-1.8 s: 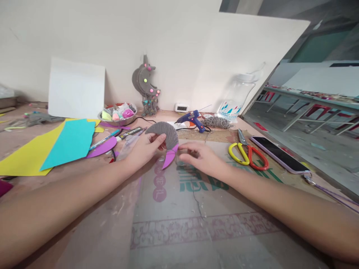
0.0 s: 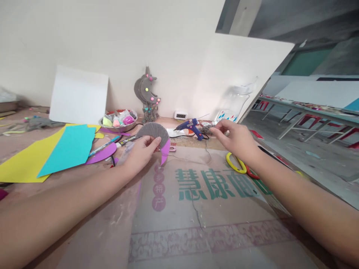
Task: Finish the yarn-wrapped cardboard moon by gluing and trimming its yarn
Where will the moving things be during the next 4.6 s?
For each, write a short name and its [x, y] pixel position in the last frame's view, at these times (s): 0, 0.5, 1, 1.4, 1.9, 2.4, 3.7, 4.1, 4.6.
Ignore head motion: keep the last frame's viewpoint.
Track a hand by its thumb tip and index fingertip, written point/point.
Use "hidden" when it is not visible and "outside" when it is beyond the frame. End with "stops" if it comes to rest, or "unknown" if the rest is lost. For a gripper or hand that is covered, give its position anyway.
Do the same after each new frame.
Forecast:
blue hot glue gun: [191, 126] [191, 126] [191, 126] [190, 125] [197, 122] [202, 145] [193, 158] stops
grey yarn strand: [206, 137] [206, 140] [206, 140] [207, 153] [207, 153] hidden hidden hidden hidden
right hand: [211, 130]/[213, 133] [209, 134]/[211, 138] [204, 132]/[207, 135] [188, 133]/[193, 132] [195, 129]/[194, 130] [194, 149]/[193, 152] [186, 163]/[190, 164] [186, 163]/[190, 164] [186, 163]/[188, 161]

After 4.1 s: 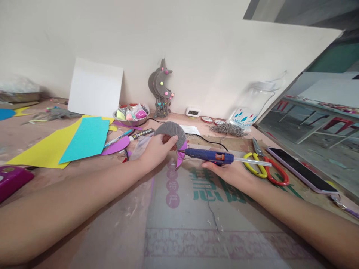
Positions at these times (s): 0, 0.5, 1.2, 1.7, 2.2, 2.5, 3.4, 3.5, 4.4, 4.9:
blue hot glue gun: [212, 157] [211, 157] [212, 155] [214, 152] [215, 150] [216, 149] [216, 148] [219, 146] [203, 123] [207, 124]
right hand: [201, 162]/[204, 163] [201, 162]/[202, 160] [202, 160]/[203, 159] [203, 157]/[202, 154] [205, 153]/[203, 150] [206, 152]/[205, 147] [207, 151]/[206, 149] [209, 150]/[210, 155] [201, 128]/[205, 129] [194, 165]/[190, 152]

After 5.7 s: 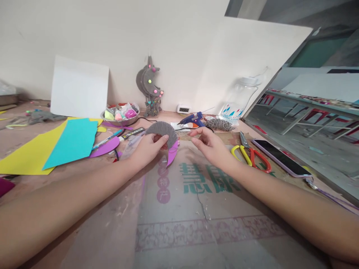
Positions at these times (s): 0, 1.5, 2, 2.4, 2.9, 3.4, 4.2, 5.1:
purple cardboard moon wrapped in grey yarn: [168, 134] [170, 136] [173, 138] [174, 139] [173, 139] [173, 138] [175, 141] [175, 138]
grey yarn strand: [189, 137] [184, 150] [185, 146] [185, 146] [190, 132] [184, 145] stops
left hand: [170, 135]/[167, 144] [171, 136]/[168, 146] [175, 140]/[171, 152] [176, 142]/[172, 154] [176, 142]/[172, 152] [175, 141]/[171, 151] [179, 146]/[175, 155] [177, 142]/[174, 151]
right hand: [192, 140]/[191, 137] [185, 149]/[185, 151] [186, 146]/[186, 148] [186, 146]/[185, 148] [197, 137]/[192, 133] [185, 148]/[185, 135] [187, 145]/[186, 141] [187, 146]/[184, 137]

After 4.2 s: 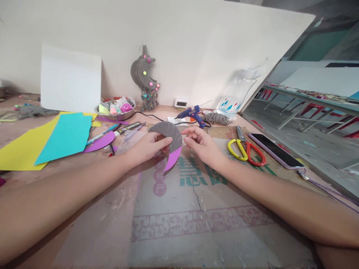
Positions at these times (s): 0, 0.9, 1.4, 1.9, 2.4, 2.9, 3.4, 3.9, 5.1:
grey yarn strand: [183, 134] [183, 137] [181, 143] [182, 142] [182, 141] [184, 138] [181, 145] [181, 143] [186, 139]
left hand: [175, 139]/[171, 148] [173, 135]/[170, 144] [174, 136]/[170, 147] [173, 136]/[170, 146] [174, 136]/[166, 148] [176, 144]/[164, 152] [174, 136]/[166, 149] [175, 137]/[171, 149] [172, 133]/[168, 146]
right hand: [184, 138]/[182, 134] [183, 140]/[181, 130] [180, 144]/[181, 144] [181, 142]/[183, 145] [181, 142]/[181, 146] [185, 136]/[182, 144] [179, 144]/[179, 152] [179, 143]/[181, 150] [203, 121]/[198, 126]

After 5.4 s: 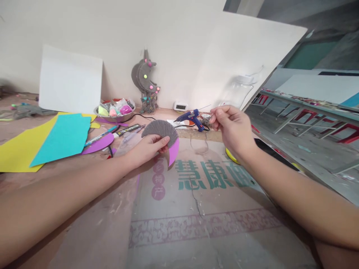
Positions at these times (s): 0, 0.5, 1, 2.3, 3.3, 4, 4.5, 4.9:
grey yarn strand: [192, 143] [192, 143] [192, 143] [182, 150] [184, 145] [181, 150] [181, 149] [184, 143]
right hand: [217, 108]/[213, 113] [264, 78]/[255, 93] [219, 112]/[215, 120] [179, 151]/[179, 157] [183, 144]/[183, 156] [178, 151]/[181, 159] [181, 148]/[181, 152] [184, 146]/[184, 153]

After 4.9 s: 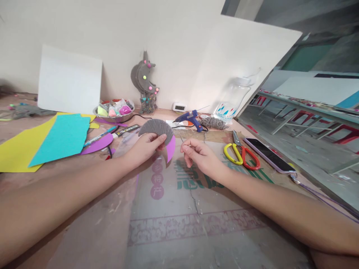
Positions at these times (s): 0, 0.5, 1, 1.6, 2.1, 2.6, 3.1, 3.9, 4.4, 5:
purple cardboard moon wrapped in grey yarn: [164, 131] [158, 127] [159, 127] [160, 127] [159, 128] [160, 128] [160, 128] [155, 125] [154, 126] [151, 124]
left hand: [168, 135]/[163, 148] [162, 129]/[161, 140] [163, 129]/[161, 141] [163, 131]/[162, 141] [163, 131]/[161, 142] [163, 132]/[161, 143] [163, 131]/[161, 143] [159, 126]/[159, 138] [158, 126]/[158, 136] [155, 124]/[155, 134]
right hand: [182, 146]/[183, 153] [197, 132]/[199, 137] [189, 139]/[192, 140] [181, 151]/[180, 147] [185, 142]/[184, 151] [182, 148]/[183, 147] [185, 151]/[181, 145] [201, 135]/[204, 149] [206, 142]/[203, 159] [184, 150]/[194, 163]

